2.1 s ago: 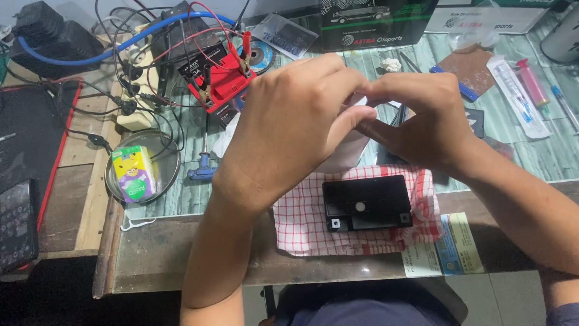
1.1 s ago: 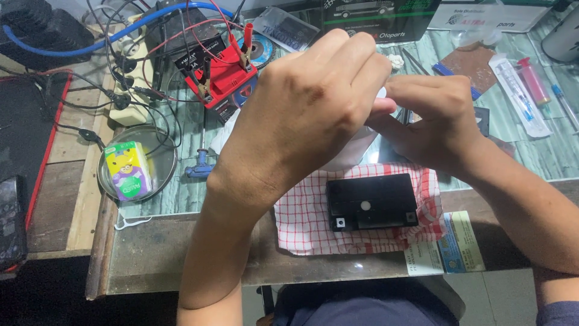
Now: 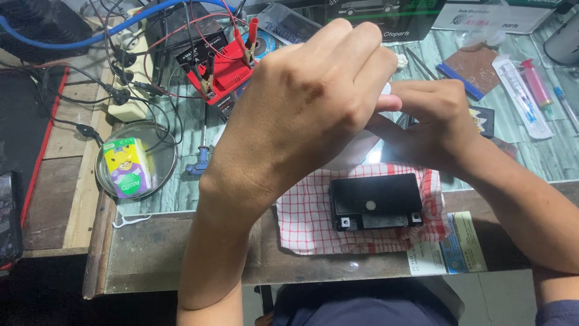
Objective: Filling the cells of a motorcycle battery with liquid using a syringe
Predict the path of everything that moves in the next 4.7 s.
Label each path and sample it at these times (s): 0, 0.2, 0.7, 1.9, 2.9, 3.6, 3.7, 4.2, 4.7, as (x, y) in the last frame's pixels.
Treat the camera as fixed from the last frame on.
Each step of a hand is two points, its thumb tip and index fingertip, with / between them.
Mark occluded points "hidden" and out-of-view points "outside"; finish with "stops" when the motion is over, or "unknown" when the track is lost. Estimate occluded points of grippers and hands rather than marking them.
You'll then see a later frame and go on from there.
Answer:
clear plastic syringe with blue needle hub: (385, 91) (387, 93) (375, 93) (386, 87) (382, 94) (381, 87) (383, 85) (409, 66) (484, 56)
left hand: (399, 90)/(359, 86) (406, 105)/(363, 84) (336, 39)/(346, 84) (353, 36)/(351, 85) (406, 43)/(397, 54) (414, 36)/(412, 22) (412, 35)/(410, 23) (412, 34)/(382, 31) (414, 70)/(389, 55)
right hand: (361, 109)/(406, 128) (368, 107)/(408, 129) (353, 117)/(365, 115) (361, 106)/(396, 120) (360, 109)/(386, 104) (359, 115)/(377, 99) (359, 117)/(383, 95) (384, 100)/(394, 78) (481, 55)/(461, 64)

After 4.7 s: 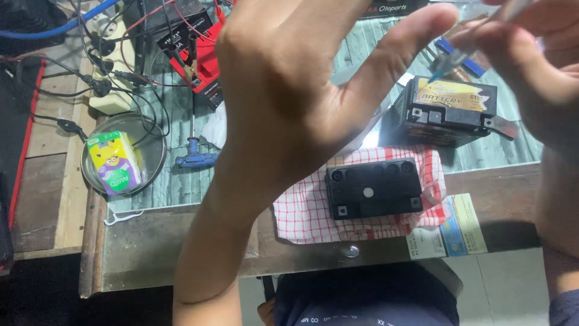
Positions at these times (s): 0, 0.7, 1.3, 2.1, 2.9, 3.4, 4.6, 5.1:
clear plastic syringe with blue needle hub: (489, 25) (522, 110) (506, 129) (466, 139) (457, 143) (452, 149) (454, 145) (440, 149)
left hand: (413, 40)/(384, 24) (320, 194)/(314, 169) (362, 239)/(356, 166) (366, 229)/(360, 166) (368, 228)/(360, 167) (368, 227)/(358, 166) (365, 228)/(356, 169) (363, 227)/(355, 171)
right hand: (485, 24)/(462, 35) (466, 127)/outside (467, 142)/(474, 129) (446, 154)/(525, 99) (447, 151)/(507, 117) (447, 153)/(498, 136) (509, 141)/(443, 172) (464, 128)/(424, 149)

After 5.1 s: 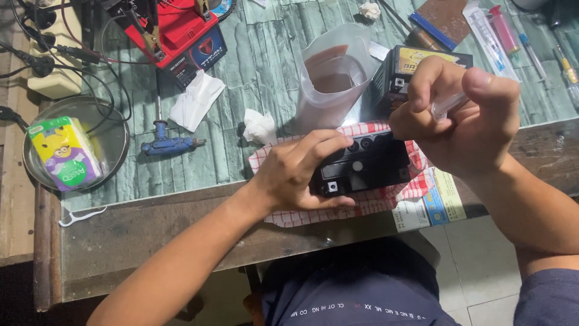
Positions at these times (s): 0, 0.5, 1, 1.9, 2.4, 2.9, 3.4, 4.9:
clear plastic syringe with blue needle hub: (443, 107) (446, 108) (441, 111) (416, 115) (524, 64) (399, 8) (388, 25) (396, 31)
left hand: (356, 202)/(347, 144) (355, 202)/(348, 143) (355, 204)/(348, 144) (356, 203)/(348, 142) (353, 202)/(349, 145) (349, 202)/(349, 146) (321, 139)/(313, 128) (390, 62)/(375, 55)
right hand: (471, 80)/(424, 110) (463, 77)/(430, 103) (440, 90)/(433, 97) (410, 130)/(397, 95) (524, 68)/(549, 14) (368, 24)/outside (378, 31)/(388, 1) (416, 15)/(442, 5)

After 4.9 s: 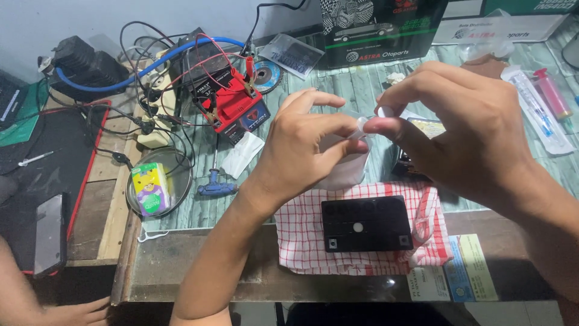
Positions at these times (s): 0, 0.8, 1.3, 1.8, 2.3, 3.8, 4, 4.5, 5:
clear plastic syringe with blue needle hub: (364, 126) (370, 124) (368, 125) (367, 127) (365, 128) (366, 128) (365, 128) (367, 121) (368, 108)
left hand: (367, 145)/(354, 139) (363, 148)/(351, 141) (365, 148)/(352, 144) (364, 151)/(352, 146) (362, 149)/(348, 146) (360, 154)/(349, 142) (356, 152)/(351, 142) (363, 145)/(357, 125) (359, 135)/(356, 120)
right hand: (367, 121)/(394, 111) (394, 111)/(421, 98) (387, 113)/(419, 99) (381, 113)/(418, 99) (380, 114)/(413, 101) (383, 110)/(417, 101) (380, 110)/(417, 101) (394, 111)/(422, 92) (392, 129)/(421, 36)

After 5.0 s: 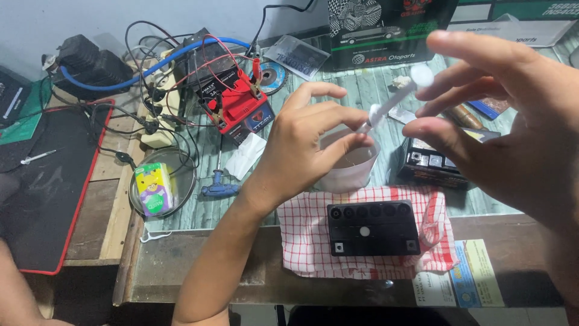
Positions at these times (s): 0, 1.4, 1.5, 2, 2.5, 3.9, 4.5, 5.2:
clear plastic syringe with blue needle hub: (378, 113) (340, 91) (340, 92) (350, 88) (341, 89) (465, 73) (509, 148) (497, 180)
left hand: (369, 140)/(366, 125) (351, 125)/(349, 102) (352, 127)/(350, 106) (354, 115)/(347, 86) (353, 115)/(338, 90) (351, 123)/(341, 106) (346, 217)/(341, 193) (358, 255)/(361, 210)
right hand: (403, 134)/(436, 41) (383, 117)/(400, 83) (363, 132)/(380, 94) (349, 135)/(365, 95) (348, 138)/(366, 92) (391, 103)/(412, 89) (473, 158)/(467, 125) (459, 190)/(466, 175)

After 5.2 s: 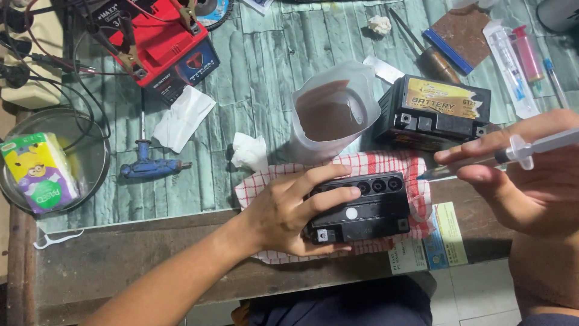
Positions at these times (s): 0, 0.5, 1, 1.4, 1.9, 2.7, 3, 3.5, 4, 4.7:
clear plastic syringe with blue needle hub: (516, 153) (492, 165) (474, 165) (470, 166) (464, 166) (453, 170) (451, 170) (452, 179) stops
right hand: (467, 164)/(476, 146) (448, 166)/(462, 161) (440, 165)/(444, 164) (438, 162)/(438, 162) (439, 164)/(453, 170) (437, 175)/(433, 172) (437, 175)/(430, 168) (430, 170)/(477, 166) (428, 182)/(483, 175) (427, 183)/(478, 175)

